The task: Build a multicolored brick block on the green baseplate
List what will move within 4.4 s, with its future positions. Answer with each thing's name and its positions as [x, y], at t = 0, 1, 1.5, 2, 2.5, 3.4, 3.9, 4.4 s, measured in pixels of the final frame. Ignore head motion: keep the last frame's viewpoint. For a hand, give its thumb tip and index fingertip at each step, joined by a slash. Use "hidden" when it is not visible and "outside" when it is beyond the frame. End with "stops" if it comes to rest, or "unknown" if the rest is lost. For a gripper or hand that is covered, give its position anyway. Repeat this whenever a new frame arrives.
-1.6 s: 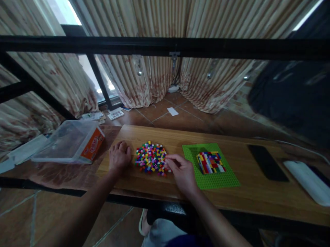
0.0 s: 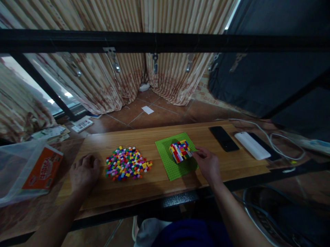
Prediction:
right hand: [193, 152]/[194, 149] [182, 166]/[180, 164] [152, 166]/[148, 168] [154, 167]/[152, 170] [155, 169]/[151, 169] [158, 168]/[157, 168] [154, 167]/[153, 169] [151, 164]/[149, 164]

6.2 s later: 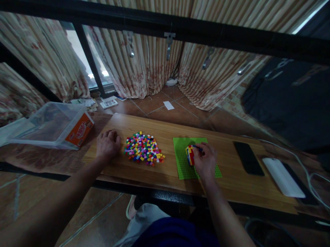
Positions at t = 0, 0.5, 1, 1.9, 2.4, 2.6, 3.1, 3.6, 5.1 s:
small yellow brick: hidden hidden [164, 157] [165, 157] [163, 156] [168, 158] [191, 148] stops
right hand: [196, 147]/[194, 146] [195, 146]/[194, 144] [194, 145]/[193, 145] [169, 159]/[164, 157] [165, 157]/[161, 158] [170, 158]/[166, 159] [193, 149]/[190, 149] [194, 149]/[190, 148] [193, 146]/[191, 146]

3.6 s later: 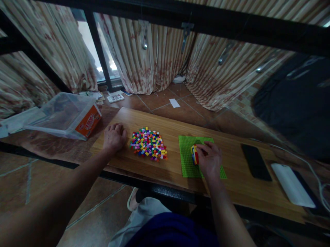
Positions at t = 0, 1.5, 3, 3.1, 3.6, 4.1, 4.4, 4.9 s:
small red brick: hidden hidden [194, 156] [198, 154] [211, 150] [208, 148] [213, 150] [209, 149]
right hand: [200, 147]/[196, 147] [199, 144]/[197, 145] [195, 158]/[192, 154] [199, 156]/[195, 153] [213, 153]/[209, 150] [211, 152]/[207, 150] [216, 152]/[212, 149] [211, 151]/[207, 151]

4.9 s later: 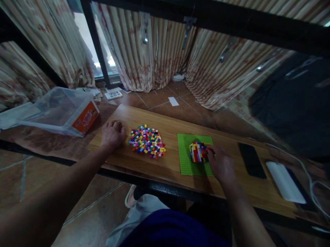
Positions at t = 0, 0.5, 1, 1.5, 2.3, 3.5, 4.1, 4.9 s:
small dark brick: hidden hidden hidden hidden hidden [165, 151] [166, 155] [188, 155]
right hand: [209, 149]/[205, 149] [207, 148]/[203, 148] [206, 148]/[206, 147] [206, 148]/[207, 146] [208, 150]/[209, 147] [167, 150]/[163, 151] [169, 154]/[166, 154] [189, 159]/[185, 155]

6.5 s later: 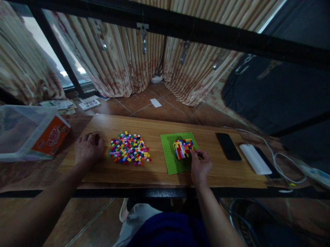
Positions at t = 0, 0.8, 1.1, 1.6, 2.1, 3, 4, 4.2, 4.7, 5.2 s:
small pink brick: [148, 160] [148, 160] [148, 160] [148, 161] [149, 161] [189, 155] [194, 153] stops
right hand: [194, 150]/[194, 152] [192, 157]/[192, 156] [158, 166]/[156, 165] [149, 161]/[146, 163] [150, 161]/[146, 163] [190, 157]/[189, 155] [195, 154]/[196, 154] [195, 154]/[196, 154] stops

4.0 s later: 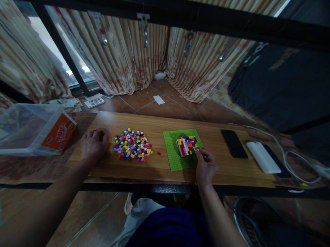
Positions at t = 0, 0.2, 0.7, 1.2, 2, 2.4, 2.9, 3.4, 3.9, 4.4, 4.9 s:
small red brick: [159, 154] [159, 154] [159, 154] [159, 154] [159, 154] [167, 156] [199, 154] [198, 153] [197, 153] [197, 152] hidden
right hand: [198, 151]/[199, 151] [198, 151]/[199, 151] [198, 149]/[200, 150] [197, 150]/[201, 149] [160, 155]/[158, 155] [168, 158]/[165, 156] [201, 156]/[199, 154] [199, 153]/[199, 152] [198, 152]/[199, 150] [197, 151]/[199, 152] [179, 153]/[197, 139]

